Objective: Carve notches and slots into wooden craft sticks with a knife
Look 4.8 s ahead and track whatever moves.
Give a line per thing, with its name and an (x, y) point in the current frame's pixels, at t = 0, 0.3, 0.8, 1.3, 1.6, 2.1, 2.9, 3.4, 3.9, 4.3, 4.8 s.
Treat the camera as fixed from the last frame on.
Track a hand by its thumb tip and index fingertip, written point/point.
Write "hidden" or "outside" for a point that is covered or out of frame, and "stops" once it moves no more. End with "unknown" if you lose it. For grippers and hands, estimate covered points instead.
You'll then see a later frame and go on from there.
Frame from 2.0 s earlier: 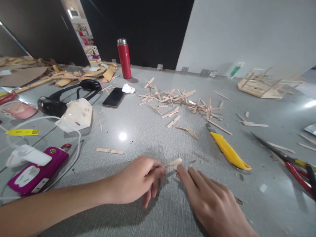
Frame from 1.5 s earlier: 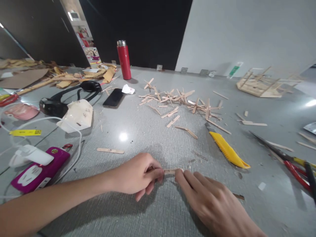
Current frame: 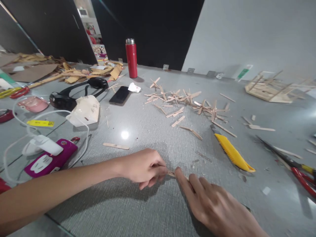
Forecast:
slotted wooden craft stick: (170, 173) (171, 174) (173, 175) (178, 165) (179, 166) (181, 160) (183, 168) (180, 166) (180, 165) (182, 167) (179, 160)
slim dark craft knife with yellow collar: (174, 176) (175, 178) (177, 178) (188, 171) (184, 176) (186, 171) (192, 174) (186, 175) (186, 173) (190, 176) (183, 170)
left hand: (170, 171)/(155, 183) (170, 173)/(156, 184) (170, 172)/(157, 185) (173, 168)/(161, 184) (172, 172)/(169, 185) (177, 168)/(174, 185) (174, 176)/(165, 193) (171, 179)/(172, 191) (172, 177)/(173, 189) (172, 171)/(170, 187) (173, 164)/(170, 181)
right hand: (202, 192)/(179, 170) (202, 192)/(179, 170) (206, 195)/(180, 172) (201, 185)/(188, 174) (185, 179)/(182, 195) (182, 170)/(184, 191) (196, 176)/(198, 191) (185, 179)/(189, 200) (184, 177)/(194, 200) (191, 172)/(190, 196) (186, 167)/(182, 188)

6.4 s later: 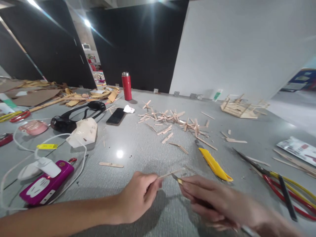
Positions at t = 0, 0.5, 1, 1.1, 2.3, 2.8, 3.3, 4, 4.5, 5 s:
slotted wooden craft stick: (168, 174) (169, 174) (160, 160) (160, 161) (165, 175) (166, 180) (163, 179) (163, 175) stops
slim dark craft knife with yellow collar: (181, 182) (183, 182) (178, 188) (190, 165) hidden hidden (180, 187) (170, 182) stops
left hand: (161, 180)/(157, 195) (160, 176)/(156, 192) (157, 165)/(156, 181) (157, 164)/(158, 180) (161, 185)/(168, 194) (158, 187)/(144, 201) (158, 176)/(146, 190) (156, 177)/(148, 188) (156, 174)/(146, 186) (155, 175)/(144, 185)
right hand: (177, 186)/(188, 202) (179, 186)/(189, 198) (184, 188)/(190, 207) (192, 168)/(193, 188) unknown

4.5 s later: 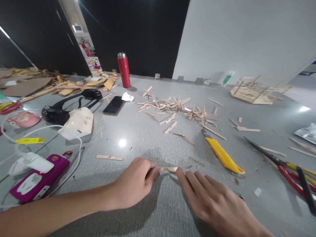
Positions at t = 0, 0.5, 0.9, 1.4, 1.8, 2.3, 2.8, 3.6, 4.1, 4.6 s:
slotted wooden craft stick: (166, 169) (165, 171) (165, 171) (165, 171) (166, 174) (167, 173) (166, 170) (166, 160) (169, 161) (170, 162)
slim dark craft knife with yellow collar: (175, 174) (174, 175) (174, 175) (174, 175) (171, 179) (171, 177) (172, 175) (172, 167) (178, 173) (174, 175)
left hand: (160, 168)/(148, 181) (159, 169)/(146, 180) (158, 169)/(146, 181) (158, 170)/(145, 180) (157, 173)/(145, 181) (159, 174)/(145, 181) (159, 173)/(146, 183) (154, 175)/(155, 189) (156, 171)/(165, 169) (164, 174)/(163, 192)
right hand: (198, 186)/(181, 171) (194, 185)/(177, 171) (194, 187)/(176, 172) (195, 187)/(176, 172) (196, 194)/(177, 177) (194, 193)/(176, 175) (193, 189)/(177, 172) (191, 186)/(178, 164) (187, 183)/(175, 181) (176, 170)/(170, 184)

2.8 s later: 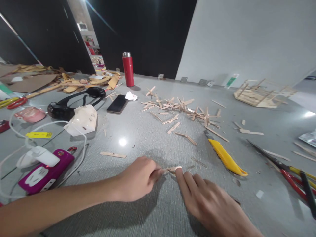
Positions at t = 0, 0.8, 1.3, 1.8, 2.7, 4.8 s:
slotted wooden craft stick: (169, 169) (170, 159) (173, 161) (174, 161) (172, 162) (167, 165)
slim dark craft knife with yellow collar: (174, 174) (176, 166) (181, 172) (178, 174) (177, 171) (173, 175)
left hand: (162, 172)/(149, 181) (158, 173)/(158, 187) (160, 169)/(168, 168) (168, 172)/(167, 190) (166, 177)/(167, 190) (157, 180)/(166, 190)
right hand: (195, 189)/(179, 171) (194, 185)/(182, 163) (190, 182)/(178, 180) (181, 169)/(174, 182) (180, 172)/(185, 195) (170, 187)/(175, 211)

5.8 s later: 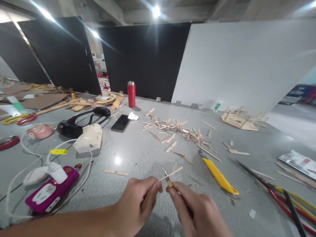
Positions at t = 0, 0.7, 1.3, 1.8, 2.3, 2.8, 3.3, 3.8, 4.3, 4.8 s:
slotted wooden craft stick: (168, 176) (167, 171) (160, 190) (163, 193) (157, 178) (155, 175) (162, 178) (154, 167) (154, 173) (155, 175)
slim dark craft knife with yellow collar: (170, 184) (168, 180) (163, 188) (161, 182) (159, 177) (159, 176) (163, 180) (169, 180) (174, 181) (164, 184)
left hand: (159, 184)/(161, 198) (159, 175)/(157, 193) (163, 176)/(151, 192) (162, 182)/(152, 198) (156, 166)/(143, 178) (154, 162)/(142, 172) (161, 173)/(150, 185) (153, 159)/(142, 170) (153, 160)/(143, 174) (153, 162)/(142, 176)
right hand: (174, 188)/(172, 202) (175, 180)/(169, 187) (180, 202)/(167, 197) unknown

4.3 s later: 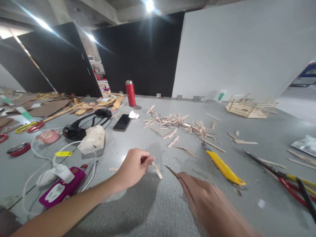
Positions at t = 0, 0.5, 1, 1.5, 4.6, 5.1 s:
slotted wooden craft stick: (156, 169) (157, 170) (158, 172) (161, 174) (178, 185) (174, 179)
slim dark craft knife with yellow collar: (176, 175) (167, 179) (167, 178) (169, 180) hidden hidden
left hand: (154, 156)/(145, 170) (154, 158)/(144, 172) (155, 162)/(144, 173) (159, 168)/(148, 178) (174, 194)/(179, 211) (171, 185)/(175, 202)
right hand: (191, 191)/(178, 191) (184, 197)/(167, 178) (191, 202)/(168, 178) (197, 205)/(173, 183) unknown

